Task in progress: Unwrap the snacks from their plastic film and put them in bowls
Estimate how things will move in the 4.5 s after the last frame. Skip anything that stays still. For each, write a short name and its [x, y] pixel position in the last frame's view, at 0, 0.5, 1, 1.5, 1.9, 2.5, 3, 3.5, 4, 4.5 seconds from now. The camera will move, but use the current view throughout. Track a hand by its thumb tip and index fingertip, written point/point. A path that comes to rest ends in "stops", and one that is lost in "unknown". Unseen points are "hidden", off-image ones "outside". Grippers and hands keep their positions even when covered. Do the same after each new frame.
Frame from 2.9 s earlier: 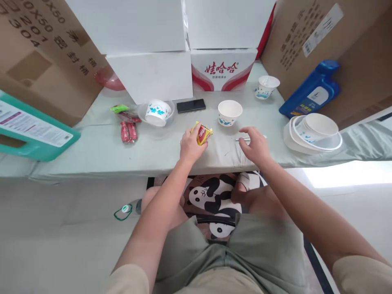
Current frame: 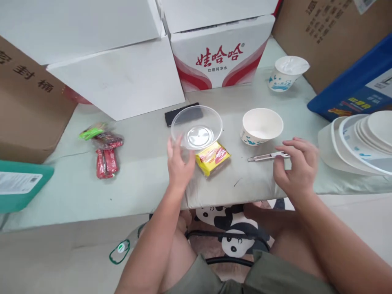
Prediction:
yellow wafer packs: [213, 158] [214, 156] [206, 172] [211, 166] [186, 158] [223, 168] [223, 172] [217, 172] [211, 181] [217, 174]
white utility knife: [269, 156] [265, 162] [254, 163] [223, 174] [252, 168] [262, 165] stops
clear plastic film: [213, 158] [214, 156] [206, 171] [211, 165] [185, 157] [223, 169] [211, 170] [219, 172] [211, 183] [220, 175]
left hand: [191, 153]/[184, 142] [217, 170]/[217, 159] [199, 181]/[204, 160] [215, 176]/[214, 165] [186, 171]/[185, 151] [218, 176]/[209, 169] [189, 171]/[185, 178] [178, 173]/[175, 179] [199, 183]/[199, 170] [206, 187]/[203, 183]
right hand: [277, 158]/[271, 151] [273, 163]/[268, 159] [250, 175]/[254, 173] [226, 186]/[231, 197] [251, 175]/[254, 179] [235, 175]/[231, 169] [228, 175]/[224, 171] [265, 172]/[261, 174] [231, 195]/[226, 183] [261, 183]/[257, 189]

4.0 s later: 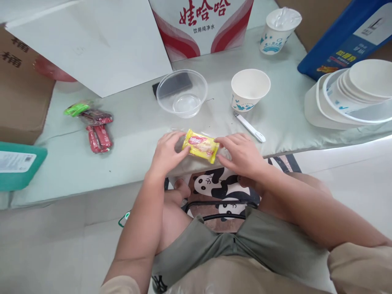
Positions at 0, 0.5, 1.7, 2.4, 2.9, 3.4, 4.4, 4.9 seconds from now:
yellow wafer packs: [200, 146] [206, 138] [203, 142] [216, 145] [181, 87] [184, 102] stops
clear plastic film: [200, 148] [208, 137] [194, 149] [192, 154] [195, 155] [192, 154] [203, 144] [206, 143]
left hand: [189, 147]/[188, 136] [194, 148]/[192, 145] [174, 136]/[175, 136] [163, 126]/[164, 128] [167, 128]/[170, 129] [164, 125]/[164, 129] [178, 140]/[173, 131] [169, 132]/[170, 133]
right hand: [218, 153]/[214, 145] [244, 138]/[240, 143] [204, 152]/[198, 141] [215, 163]/[208, 139] [180, 103]/[172, 79] [215, 162]/[209, 132] [235, 118]/[232, 123] [237, 123]/[239, 126]

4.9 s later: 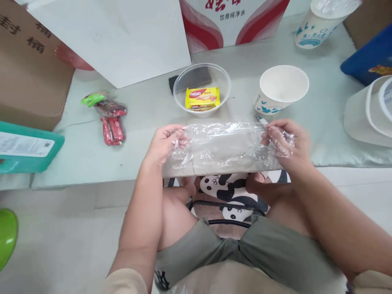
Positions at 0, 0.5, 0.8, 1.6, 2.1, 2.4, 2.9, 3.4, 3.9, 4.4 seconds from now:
clear plastic film: [224, 147] [223, 149] [224, 150] [223, 180] [224, 143] [224, 142] [228, 153] [229, 147] [229, 142] [227, 148]
left hand: [185, 130]/[185, 131] [178, 126]/[173, 129] [174, 117]/[178, 130] [200, 153]/[212, 135] [225, 147]/[222, 138] [217, 135]/[215, 131] [215, 140]/[213, 133] [215, 143]/[213, 135] [221, 145]/[221, 142] [216, 144]/[213, 140]
right hand: [264, 129]/[265, 131] [271, 141]/[279, 142] [278, 137]/[279, 139] [218, 163]/[219, 160] [237, 135]/[243, 138] [232, 149]/[234, 142] [244, 138]/[243, 137] [242, 137]/[242, 124] [234, 146]/[233, 141] [246, 141]/[242, 158]

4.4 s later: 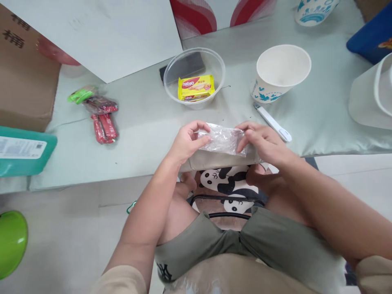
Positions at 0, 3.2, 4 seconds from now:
red snack stick packets: [105, 128] [106, 127] [221, 124]
clear plastic film: [105, 129] [104, 129] [221, 124]
left hand: [211, 137]/[208, 133] [199, 130]/[201, 126] [223, 126]/[215, 112]
right hand: [242, 132]/[238, 150] [97, 146]/[101, 132] [269, 124]/[274, 122]

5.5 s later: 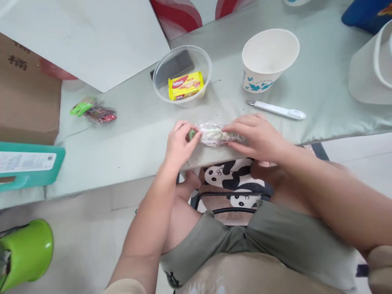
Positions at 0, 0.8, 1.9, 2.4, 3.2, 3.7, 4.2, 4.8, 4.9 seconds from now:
red snack stick packets: [212, 135] [214, 139] [209, 146] [248, 112] [175, 73] stops
clear plastic film: [212, 134] [224, 127] hidden hidden [199, 143] [197, 145] [194, 141] [216, 131] [215, 131]
left hand: [200, 133]/[199, 134] [202, 143]/[187, 115] unknown
right hand: [231, 141]/[222, 133] [263, 104]/[262, 103] [219, 153]/[214, 142] [232, 125]/[237, 112] [188, 70]/[185, 50] [221, 125]/[219, 122] [227, 122]/[233, 119] [258, 103]/[258, 92] [236, 124]/[236, 113]

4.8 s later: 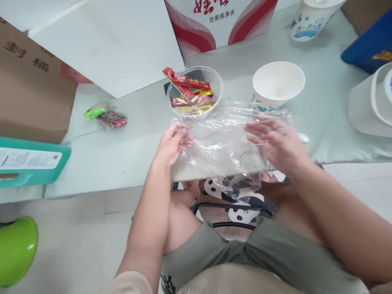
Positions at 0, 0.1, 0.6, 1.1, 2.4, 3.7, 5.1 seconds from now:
clear plastic film: [225, 147] [224, 147] [234, 140] [232, 150] [232, 146] [223, 145] [239, 153]
left hand: [192, 133]/[188, 132] [187, 127]/[184, 127] [188, 138]/[192, 132] [182, 135]/[192, 130] [177, 132]/[176, 136] [192, 138]/[190, 128] [208, 151]/[212, 135]
right hand: [270, 129]/[268, 116] [246, 144]/[245, 132] [252, 131]/[255, 132] [252, 148]/[252, 139] [265, 143]/[259, 149] [257, 146]/[248, 129] [259, 137]/[255, 134]

